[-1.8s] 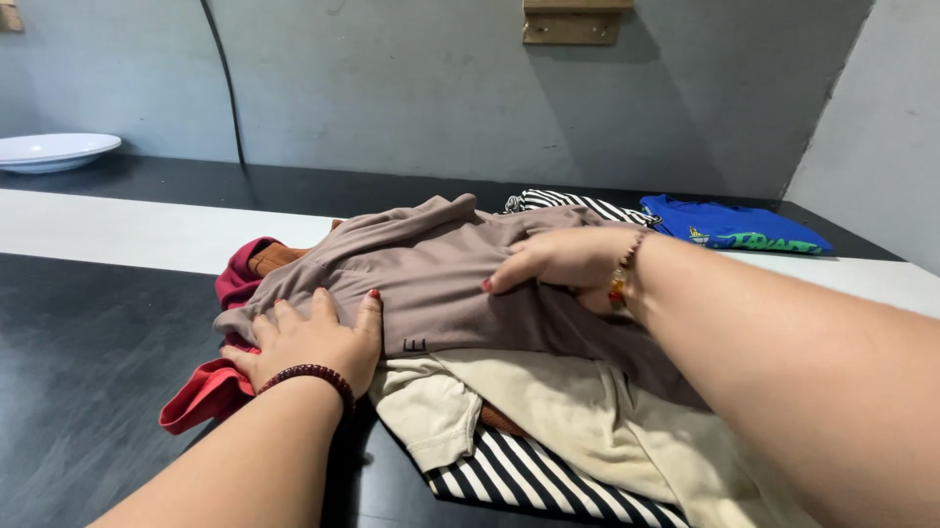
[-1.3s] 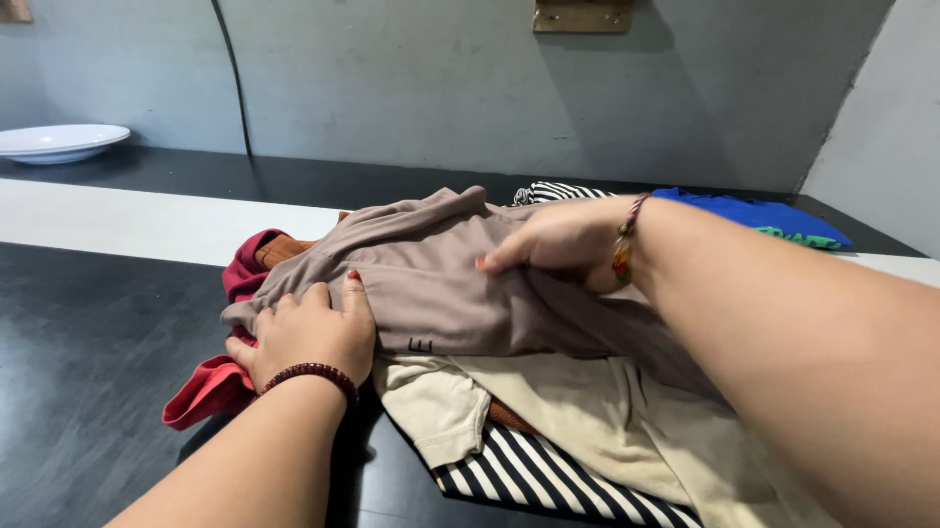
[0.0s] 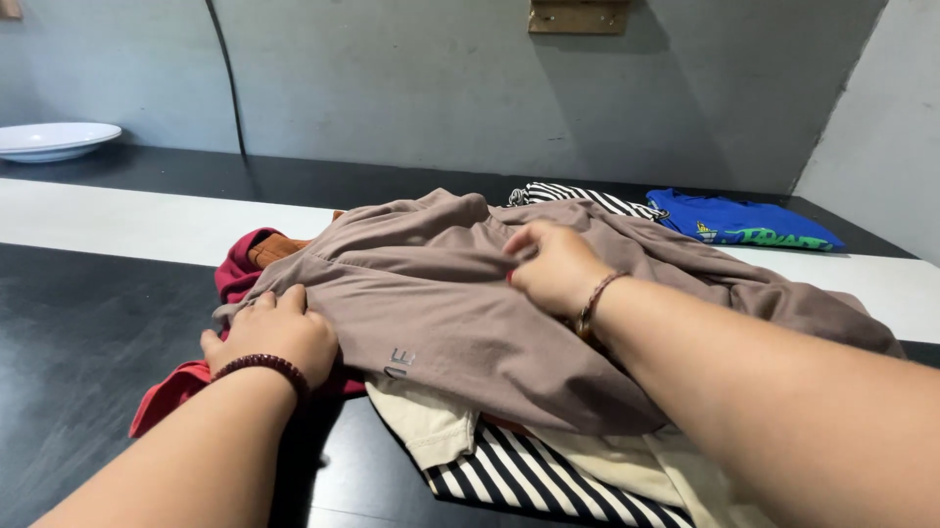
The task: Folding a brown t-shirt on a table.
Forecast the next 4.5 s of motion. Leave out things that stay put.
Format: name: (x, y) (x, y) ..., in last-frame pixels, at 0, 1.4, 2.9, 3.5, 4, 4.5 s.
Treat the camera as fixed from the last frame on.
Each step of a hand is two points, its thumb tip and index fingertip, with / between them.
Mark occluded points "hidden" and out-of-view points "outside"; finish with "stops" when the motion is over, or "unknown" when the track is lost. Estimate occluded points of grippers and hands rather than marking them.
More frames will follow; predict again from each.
brown t-shirt: (521, 315) (580, 306) (586, 288) (591, 282) (603, 299) (603, 292)
left hand: (315, 311)/(299, 292) (371, 282)/(345, 274) (489, 295)/(456, 277) (511, 299)/(493, 287) (527, 307)/(502, 287) (627, 349)/(577, 287)
right hand: (510, 277)/(506, 256) (415, 417)/(457, 309) (534, 338)/(568, 328) (556, 377)/(547, 388) (642, 354)/(647, 372) (628, 350)/(625, 373)

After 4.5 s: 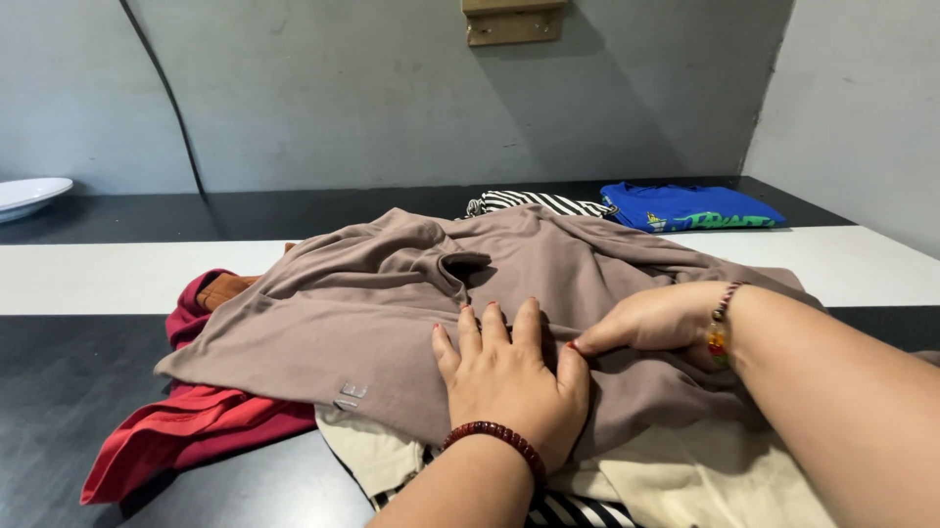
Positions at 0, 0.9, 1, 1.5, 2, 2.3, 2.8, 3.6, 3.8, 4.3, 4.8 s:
brown t-shirt: (546, 293) (552, 288) (553, 288) (558, 290) (537, 290) (555, 313) (554, 321) (549, 332) (541, 325) (546, 327) (559, 311)
left hand: (568, 346)/(521, 291) (556, 320)/(536, 318) (553, 313)/(531, 315) (584, 323)/(544, 322) (636, 333)/(583, 309) (738, 382)/(704, 352) (712, 350)/(687, 346) (748, 392)/(706, 363) (767, 417)/(719, 388) (779, 412)/(724, 379) (661, 330)/(652, 346)
right hand: (577, 346)/(578, 368) (593, 355)/(587, 370) (609, 377)/(614, 388) (665, 382)/(667, 383) (780, 349)/(773, 344) (765, 375)/(776, 371) outside/(937, 298) (912, 405)/outside (801, 344)/(841, 366) (833, 321)/(835, 315) (684, 386)/(671, 341)

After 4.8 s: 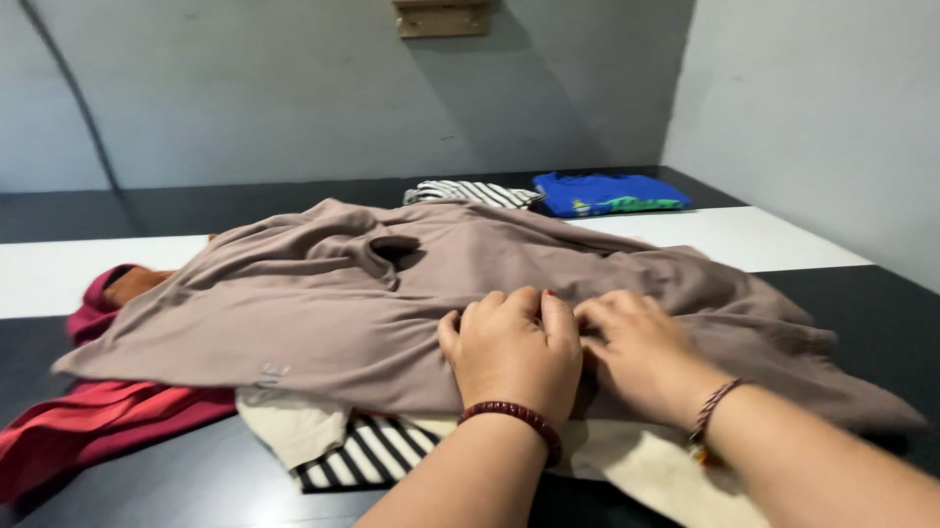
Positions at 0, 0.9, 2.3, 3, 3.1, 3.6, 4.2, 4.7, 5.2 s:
brown t-shirt: (467, 290) (479, 294) (440, 317) (438, 318) (441, 315) (428, 321) (445, 311) (450, 313) (441, 311)
left hand: (550, 299)/(547, 316) (385, 308)/(339, 284) (269, 315)/(176, 317) (219, 321)/(142, 319) (224, 319)/(149, 322) (314, 311)/(273, 290) (247, 313)/(181, 303) (237, 322)/(168, 328) (237, 322)/(167, 326)
right hand: (584, 353)/(573, 313) (455, 373)/(449, 314) (589, 303)/(594, 272) (501, 311)/(539, 279) (503, 311)/(542, 280) (441, 281)/(466, 251) (473, 307)/(511, 267) (490, 311)/(514, 273) (464, 294)/(491, 259)

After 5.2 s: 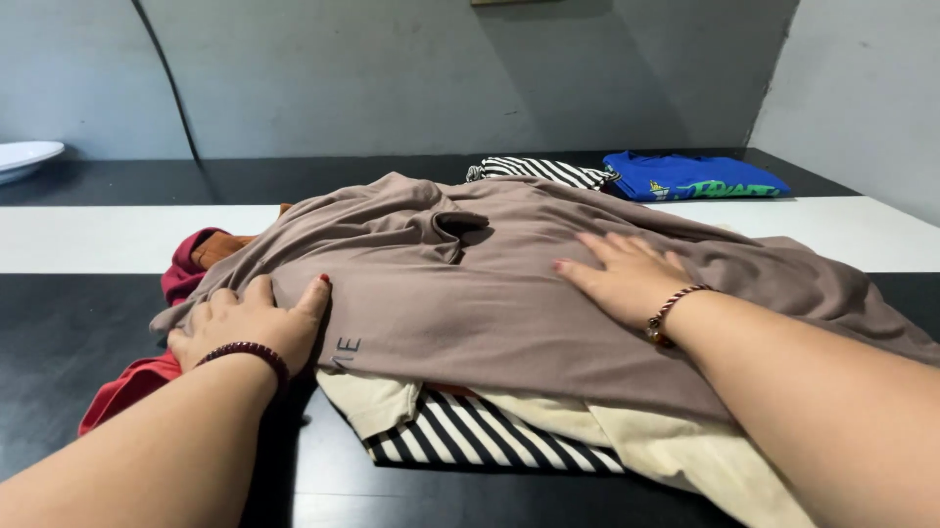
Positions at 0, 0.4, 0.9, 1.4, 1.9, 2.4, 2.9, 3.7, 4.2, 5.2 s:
brown t-shirt: (521, 286) (526, 287) (558, 260) (511, 293) (509, 251) (523, 261) (479, 303) (518, 288) (530, 291) (516, 271)
left hand: (326, 282)/(262, 282) (335, 277)/(316, 268) (388, 286)/(340, 257) (325, 282)/(252, 269) (308, 285)/(252, 279) (301, 297)/(265, 279) (306, 300)/(276, 275) (255, 241)/(261, 253) (300, 222)/(275, 249) (345, 278)/(316, 253)
right hand: (548, 269)/(574, 236) (576, 269)/(591, 247) (451, 296)/(461, 255) (541, 278)/(568, 245) (418, 268)/(447, 249) (406, 247)/(430, 237) (440, 199)/(429, 203) (372, 310)/(367, 290) (419, 272)/(421, 252) (370, 310)/(412, 256)

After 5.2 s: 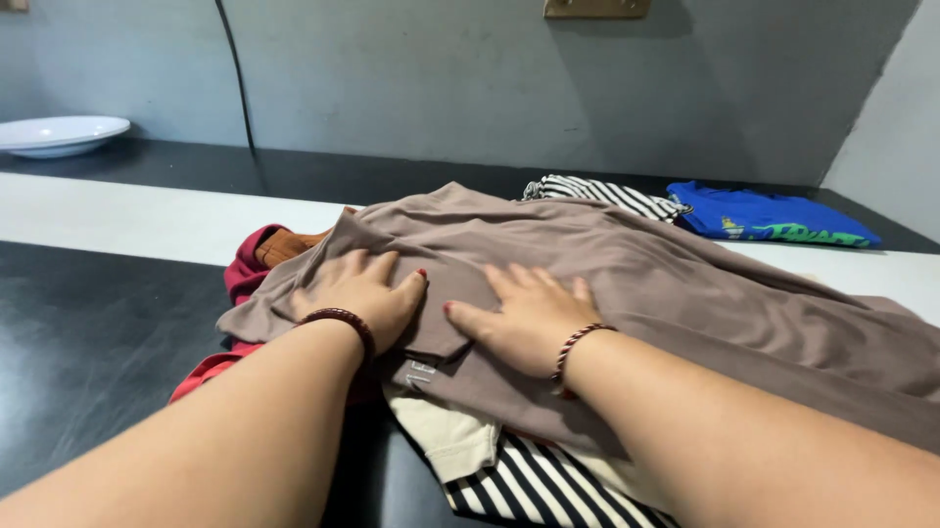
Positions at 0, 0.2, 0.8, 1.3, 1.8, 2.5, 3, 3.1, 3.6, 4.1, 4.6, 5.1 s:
brown t-shirt: (595, 290) (577, 274) (562, 302) (581, 294) (606, 283) (613, 290) (618, 287) (623, 289) (625, 290) (645, 302) (630, 288) (636, 309)
left hand: (420, 280)/(390, 251) (390, 286)/(331, 266) (368, 284)/(305, 270) (554, 318)/(520, 298) (553, 320)/(532, 285) (683, 365)/(658, 321) (680, 364)/(649, 322) (681, 363)/(653, 327) (665, 359)/(638, 314) (672, 361)/(643, 316) (664, 342)/(634, 294) (672, 340)/(616, 291)
right hand: (449, 315)/(487, 264) (474, 308)/(523, 267) (585, 304)/(607, 266) (615, 308)/(620, 306) (578, 363)/(566, 298) (694, 318)/(696, 310) (762, 331)/(782, 351) (768, 327)/(789, 360) (659, 329)/(652, 296) (701, 318)/(718, 290) (658, 330)/(657, 286) (671, 283)/(699, 276)

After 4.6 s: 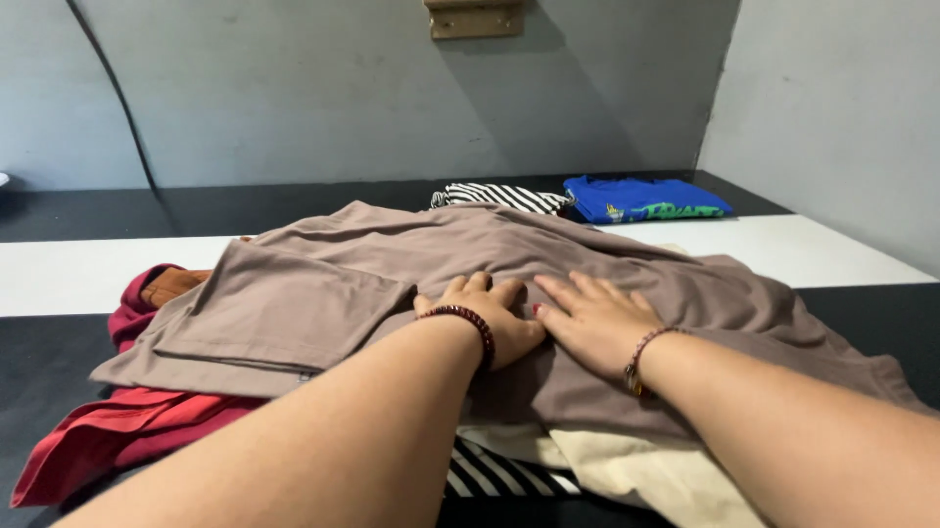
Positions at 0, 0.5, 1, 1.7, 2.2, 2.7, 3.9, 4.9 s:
brown t-shirt: (514, 279) (525, 297) (523, 300) (519, 295) (522, 295) (520, 292) (488, 250) (473, 251)
left hand: (541, 322)/(519, 284) (548, 319)/(504, 283) (536, 312)/(501, 285) (535, 308)/(501, 284) (534, 302)/(499, 286) (525, 298)/(496, 287) (504, 287)/(493, 272) (408, 217)/(384, 219)
right hand: (542, 312)/(542, 274) (553, 269)/(580, 260) (566, 237)/(577, 230) (569, 256)/(583, 234) (581, 253)/(589, 236) (593, 238)/(596, 232) (499, 260)/(506, 260) (449, 274)/(452, 274)

